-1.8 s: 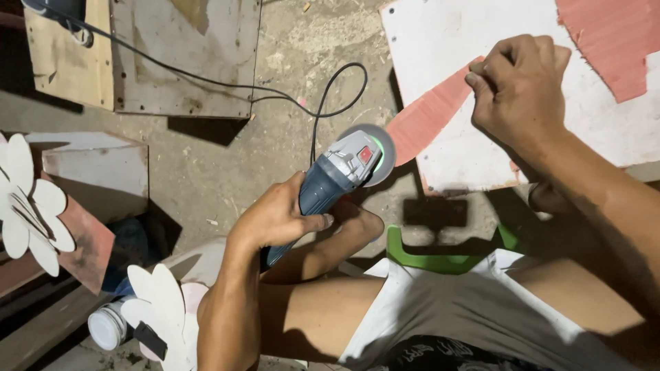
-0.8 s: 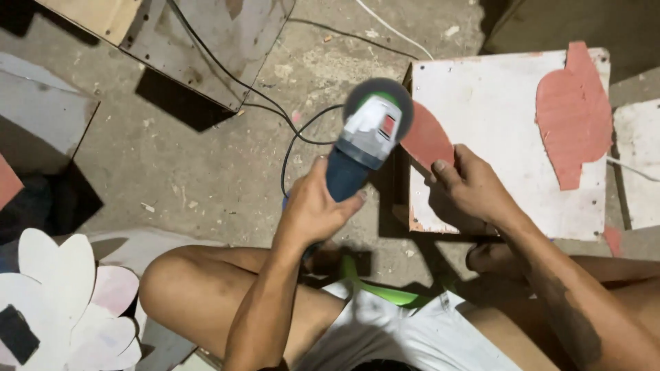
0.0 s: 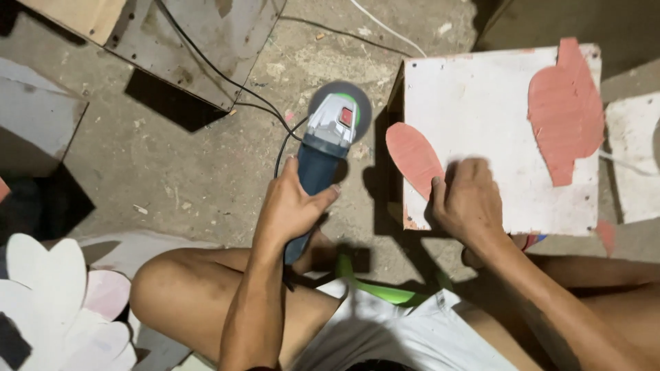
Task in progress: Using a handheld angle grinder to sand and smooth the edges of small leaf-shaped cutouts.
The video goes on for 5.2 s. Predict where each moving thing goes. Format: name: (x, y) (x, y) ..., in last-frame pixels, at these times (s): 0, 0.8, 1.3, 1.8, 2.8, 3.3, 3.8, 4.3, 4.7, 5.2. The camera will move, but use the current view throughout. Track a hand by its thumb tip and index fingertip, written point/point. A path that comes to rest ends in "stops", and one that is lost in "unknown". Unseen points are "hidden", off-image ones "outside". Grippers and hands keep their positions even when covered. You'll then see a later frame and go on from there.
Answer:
blue and silver angle grinder: (321, 162) (358, 172) (362, 172) (354, 170) (339, 175) (321, 182) (307, 178) (299, 165) (292, 165) (297, 169)
red and tan leaf cutout: (418, 163) (403, 173) (404, 173) (404, 170) (405, 167) (403, 166) (409, 164) (524, 101) (541, 111) (469, 144)
left hand: (338, 192)/(310, 174) (367, 206)/(340, 183) (377, 205)/(346, 183) (368, 200)/(340, 180) (357, 204)/(330, 185) (344, 203)/(320, 187) (328, 197)/(301, 187) (324, 185)/(296, 169) (323, 188)/(290, 173) (331, 184)/(294, 167)
right hand: (436, 179)/(457, 171) (408, 198)/(415, 184) (408, 196)/(418, 193) (410, 194)/(423, 200) (414, 195)/(423, 200) (414, 196)/(424, 199) (409, 196)/(430, 167) (511, 127)/(494, 114) (604, 104)/(469, 123) (546, 132)/(542, 151)

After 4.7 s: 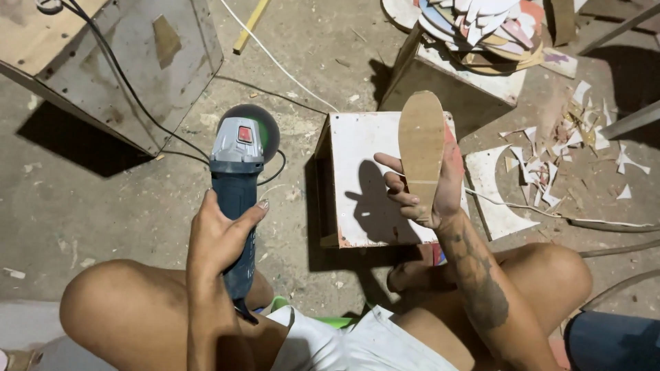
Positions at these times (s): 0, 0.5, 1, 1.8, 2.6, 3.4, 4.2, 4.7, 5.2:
blue and silver angle grinder: (237, 191) (243, 193) (268, 189) (264, 212) (273, 215) (248, 209) (279, 202) (277, 192) (274, 188)
red and tan leaf cutout: (422, 147) (380, 180) (402, 169) (346, 180) (341, 188) (341, 188) (332, 186) (329, 187) (326, 187)
left hand: (269, 207)/(233, 201) (277, 202)/(237, 195) (298, 201)/(266, 195) (289, 220)/(270, 208) (294, 229)/(279, 221) (286, 219)/(250, 211) (298, 223)/(259, 180) (292, 214)/(266, 167) (288, 213)/(261, 164)
right hand: (455, 141)/(378, 156) (429, 168)/(430, 184) (387, 190)/(415, 175) (338, 205)/(357, 184) (322, 229)/(333, 195) (250, 286)/(282, 260) (338, 198)/(329, 172) (338, 200)/(330, 176) (338, 199)/(327, 177)

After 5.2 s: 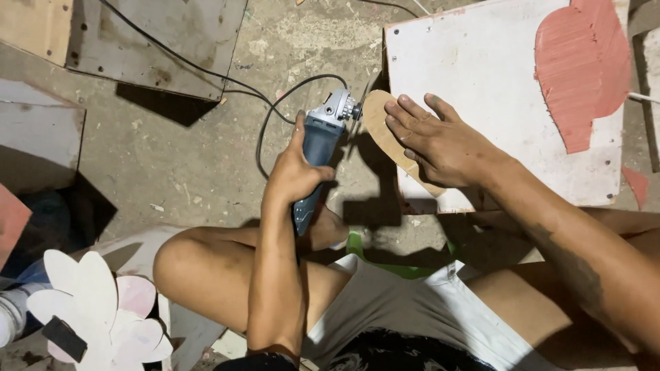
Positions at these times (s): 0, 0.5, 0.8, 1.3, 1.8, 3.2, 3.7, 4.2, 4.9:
blue and silver angle grinder: (321, 146) (315, 138) (315, 133) (322, 163) (324, 155) (335, 171) (338, 178) (338, 193) (336, 226)
left hand: (337, 178)/(304, 115) (330, 173)/(303, 108) (330, 168)/(305, 102) (346, 196)/(307, 137) (352, 185)/(308, 128) (356, 190)/(309, 143) (359, 198)/(311, 152) (362, 212)/(311, 166) (359, 245)/(309, 195)
right hand: (402, 153)/(388, 121) (405, 155)/(386, 123) (405, 155)/(385, 125) (399, 154)/(385, 123) (387, 155)/(383, 120) (390, 170)/(388, 121) (382, 174)/(386, 116) (376, 171)/(391, 112) (370, 162)/(399, 101)

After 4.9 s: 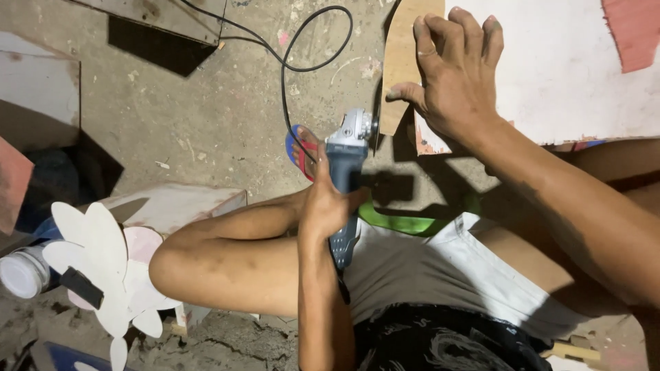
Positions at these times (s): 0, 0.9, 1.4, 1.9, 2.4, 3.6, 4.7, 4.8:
blue and silver angle grinder: (345, 172) (306, 130) (330, 70) (344, 60) (343, 70) (338, 106) (337, 134) (337, 134)
red and tan leaf cutout: (403, 57) (414, 33) (401, 43) (400, 40) (397, 41) (397, 47) stops
left hand: (370, 191)/(315, 140) (335, 146)/(277, 103) (359, 96)/(307, 42) (365, 83)/(313, 23) (358, 97)/(313, 35) (357, 130)/(310, 75) (363, 152)/(311, 105) (363, 151)/(313, 104)
right hand: (383, 96)/(419, 16) (426, 43)/(444, 54) (411, 68)/(406, 20) (412, 89)/(409, 18) (405, 88)/(405, 17) (401, 91)/(412, 10) (387, 82)/(425, 16) (386, 81)/(427, 13)

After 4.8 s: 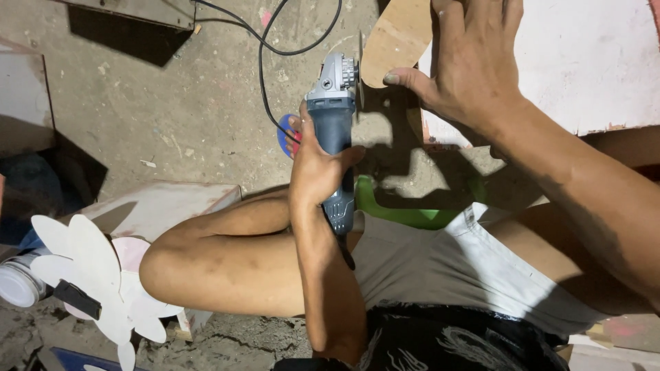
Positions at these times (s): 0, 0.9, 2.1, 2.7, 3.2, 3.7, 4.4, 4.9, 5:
blue and silver angle grinder: (332, 131) (337, 130) (326, 118) (327, 123) (332, 115) (335, 126) (291, 69) (296, 48) (279, 32)
red and tan leaf cutout: (398, 36) (407, 26) (421, 13) (421, 15) (421, 18) (414, 16) (451, 52) (462, 66) (502, 51)
left hand: (362, 150)/(303, 97) (369, 147)/(310, 98) (355, 137)/(286, 86) (356, 142)/(290, 91) (367, 133)/(294, 88) (371, 140)/(301, 97) (313, 105)/outside (315, 93)/outside (296, 74)/outside
right hand: (387, 73)/outside (383, 63)/(450, 38) (406, 46)/outside (409, 41)/outside (393, 42)/(462, 2) (420, 32)/(471, 14) (480, 54)/(470, 67) (506, 61)/(485, 75) (541, 47)/(505, 62)

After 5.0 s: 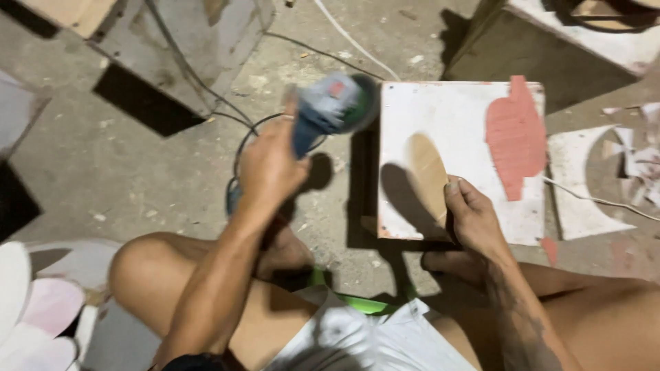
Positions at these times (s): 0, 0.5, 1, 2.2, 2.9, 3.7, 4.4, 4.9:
blue and silver angle grinder: (304, 134) (307, 145) (334, 153) (293, 139) (291, 132) (276, 199) (303, 201) (323, 202)
red and tan leaf cutout: (430, 177) (453, 167) (422, 179) (584, 55) hidden hidden hidden hidden
red and tan leaf cutout: (507, 143) (507, 143) (507, 143) (507, 143) (507, 143) (475, 134) (389, 167) (382, 165)
left hand: (306, 160)/(292, 95) (313, 176)/(299, 105) (327, 181)/(340, 119) (305, 162)/(268, 92) (315, 149)/(258, 91) (309, 201)/(275, 190) (331, 210)/(290, 192) (344, 212)/(295, 171)
right hand: (450, 179)/(432, 184) (457, 174)/(438, 193) (437, 179)/(423, 189) (613, 76)/(592, 88) (648, 40)/(633, 52) (483, 143)/(484, 141) (388, 182)/(402, 148) (387, 182)/(400, 160)

